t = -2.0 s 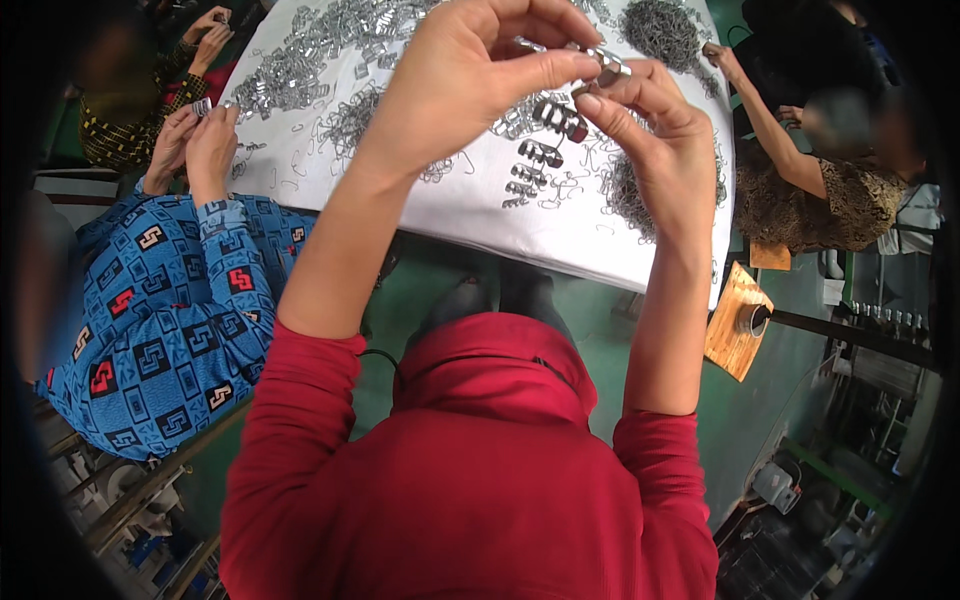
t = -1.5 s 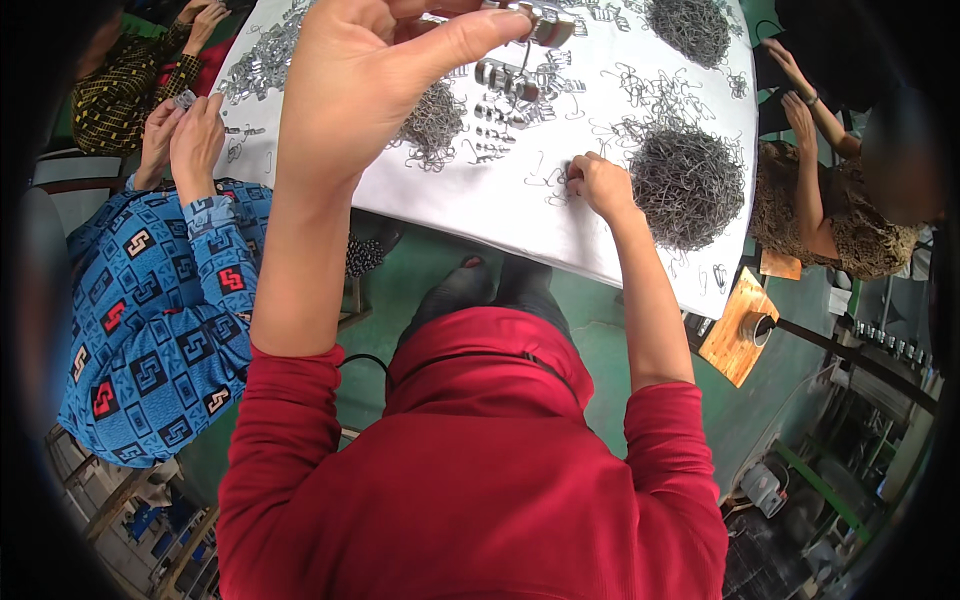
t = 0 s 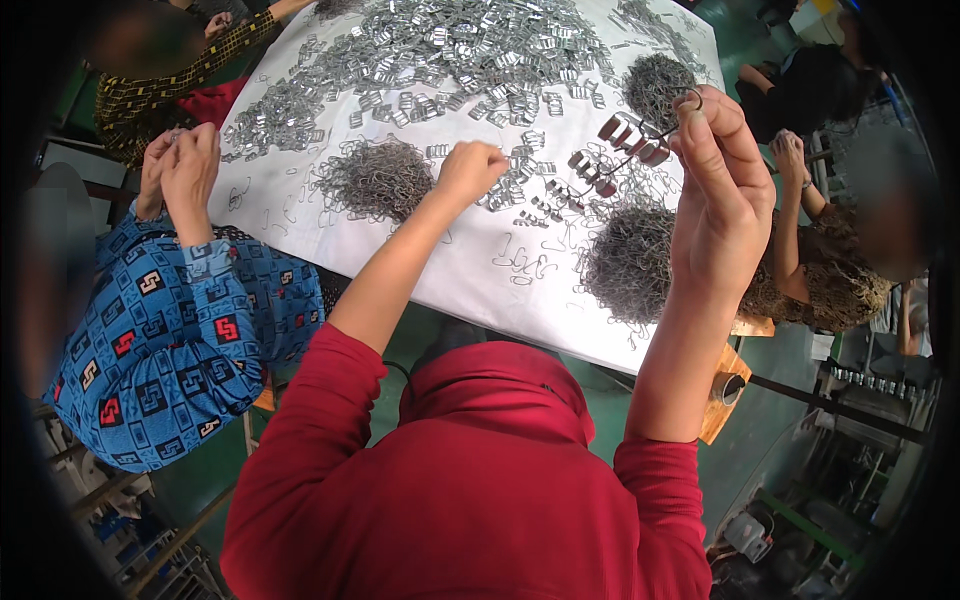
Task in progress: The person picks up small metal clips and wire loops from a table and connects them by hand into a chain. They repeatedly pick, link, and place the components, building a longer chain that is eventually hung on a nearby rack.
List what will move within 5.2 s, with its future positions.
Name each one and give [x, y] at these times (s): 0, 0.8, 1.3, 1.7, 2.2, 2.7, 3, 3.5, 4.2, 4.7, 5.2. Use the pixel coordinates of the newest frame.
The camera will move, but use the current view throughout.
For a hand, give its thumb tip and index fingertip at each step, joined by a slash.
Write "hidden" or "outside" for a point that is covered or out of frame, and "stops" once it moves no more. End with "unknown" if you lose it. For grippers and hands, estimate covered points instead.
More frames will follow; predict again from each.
chain of metal clips and wire hooks: [603, 168] [614, 186] [582, 205] [553, 229] [515, 205] [529, 240] [529, 226] [553, 140] [595, 285] [491, 362] [506, 357]
slotted metal clip: hidden [641, 112] [671, 139] hidden hidden hidden hidden hidden hidden hidden hidden
left hand: [507, 164]/[499, 162] [618, 120]/[624, 87] [645, 118]/[657, 84] [611, 110]/[625, 52] [549, 71]/[554, 17] [564, 103]/[569, 45] [576, 100]/[575, 50] [593, 62]/[592, 17] [496, 174]/[490, 163] [500, 175]/[488, 160] [485, 147]/[478, 143]
right hand: [683, 123]/[689, 112] [668, 154]/[669, 150] [644, 161]/[644, 140] [560, 254]/[556, 254] [550, 261]/[545, 262] [548, 269]/[547, 265] [567, 246]/[567, 243] [658, 55]/[652, 51] [804, 296]/[780, 241] [525, 373]/[529, 361] [507, 378]/[508, 369]

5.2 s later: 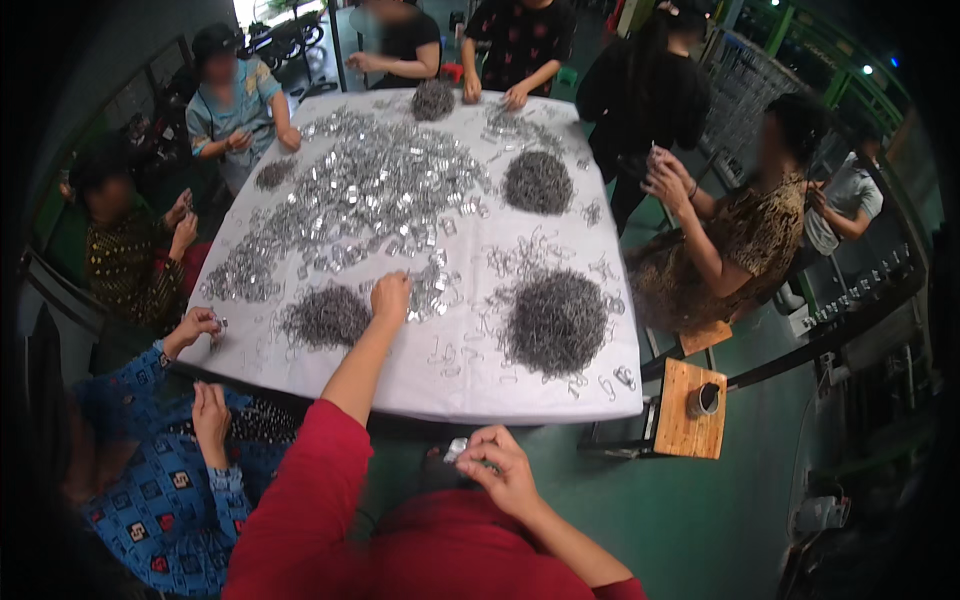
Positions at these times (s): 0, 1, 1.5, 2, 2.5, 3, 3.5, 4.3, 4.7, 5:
chain of metal clips and wire hooks: [456, 450] [473, 462] [476, 471] [450, 456] [441, 442] [439, 450] [443, 440] [458, 427] stops
slotted metal clip: hidden [450, 413] [472, 453] hidden hidden hidden hidden hidden hidden hidden
slotted metal clip: hidden hidden hidden hidden hidden hidden hidden [436, 362] [457, 417] hidden
bent wire hook: hidden hidden hidden hidden [461, 378] [444, 438] [450, 430] hidden hidden hidden
left hand: [410, 284]/[404, 283] [446, 415]/[445, 400] [466, 460]/[465, 442] [442, 464]/[445, 452] [433, 451]/[432, 438] [434, 456]/[433, 443] [436, 446]/[439, 434] [430, 365]/[426, 352] [449, 427]/[446, 411] [443, 439]/[444, 427]
right hand: [462, 466]/[461, 459] [483, 460]/[484, 455] [483, 461]/[483, 457] [477, 360]/[477, 356] [461, 375]/[462, 376] [449, 442]/[448, 441] [452, 433]/[451, 430] [469, 427]/[471, 425] [468, 429]/[468, 422] [459, 442]/[458, 435]

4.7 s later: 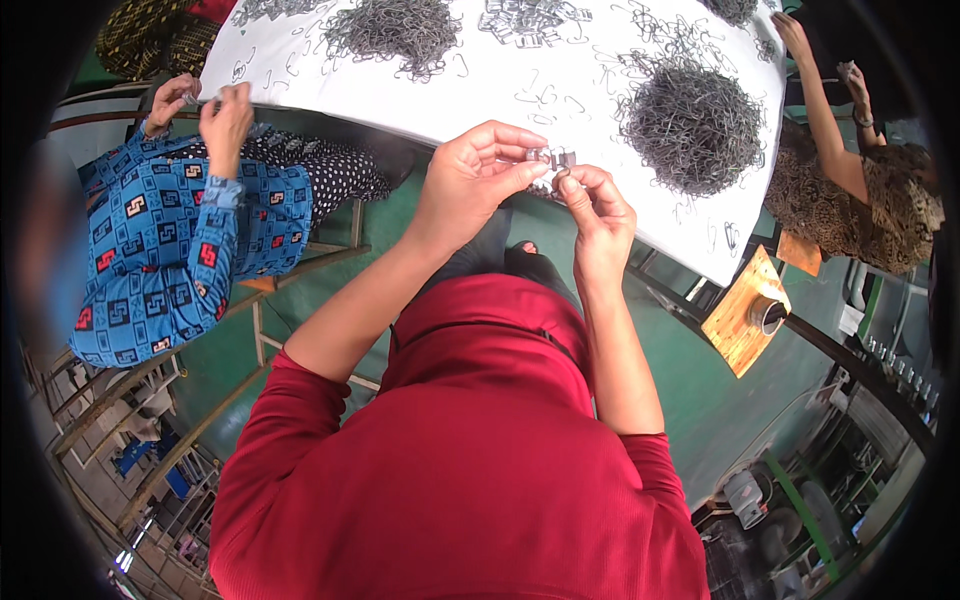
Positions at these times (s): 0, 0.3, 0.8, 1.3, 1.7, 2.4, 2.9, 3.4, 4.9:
chain of metal clips and wire hooks: [546, 186] [545, 180] [503, 184] [519, 194] [531, 195] [541, 182] [535, 170] [535, 182] [509, 183]
left hand: [537, 168]/[540, 144] [521, 184]/[529, 167] [502, 209]/[512, 194] [503, 201]/[506, 182] [515, 205]/[519, 184] [526, 182]/[531, 169] [509, 35]/[506, 18] [524, 132]/[525, 119] [493, 193]/[496, 176]
right hand: [557, 185]/[560, 177] [538, 199]/[539, 190] [609, 60]/[613, 58] [627, 77]/[632, 75] [571, 170]/[571, 172] [558, 168]/[560, 166] [552, 179]/[561, 175] [556, 180]/[562, 180] [592, 59]/[593, 57]

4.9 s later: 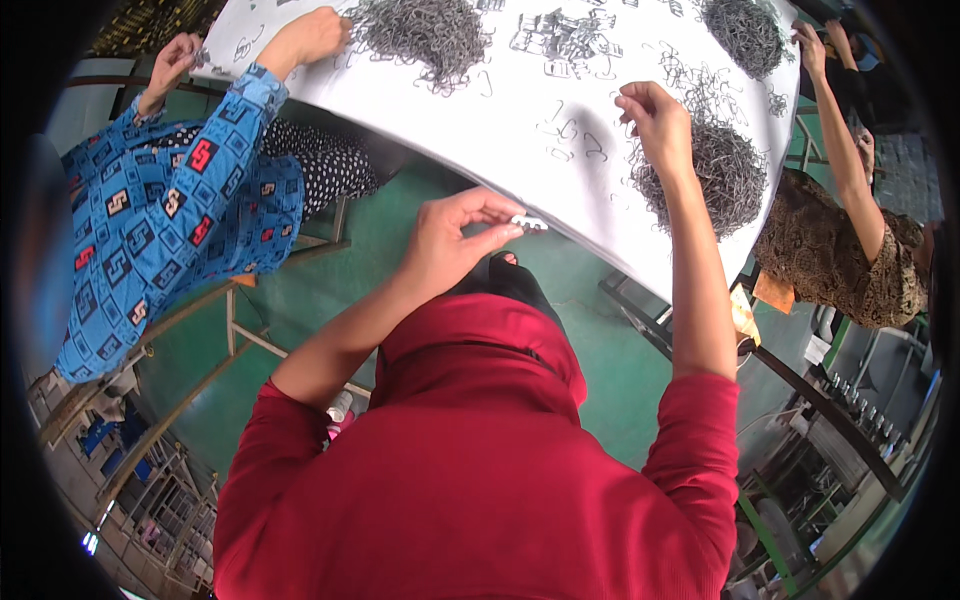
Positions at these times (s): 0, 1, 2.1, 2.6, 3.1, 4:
chain of metal clips and wire hooks: [528, 223] [531, 218] [544, 240] [562, 252] [558, 263] [558, 208]
slotted metal clip: hidden hidden [500, 108] [564, 178] [580, 213] hidden
left hand: [510, 232]/[516, 215] [522, 55]/[516, 43] [494, 109]/[495, 96] [562, 187]/[560, 183] [572, 217]/[572, 209] [539, 203]/[550, 192]
right hand: [622, 102]/[622, 98] [565, 238]/[568, 233] [577, 225]/[572, 217] [592, 241]/[592, 228] [601, 237]/[603, 229] [572, 212]/[579, 192]

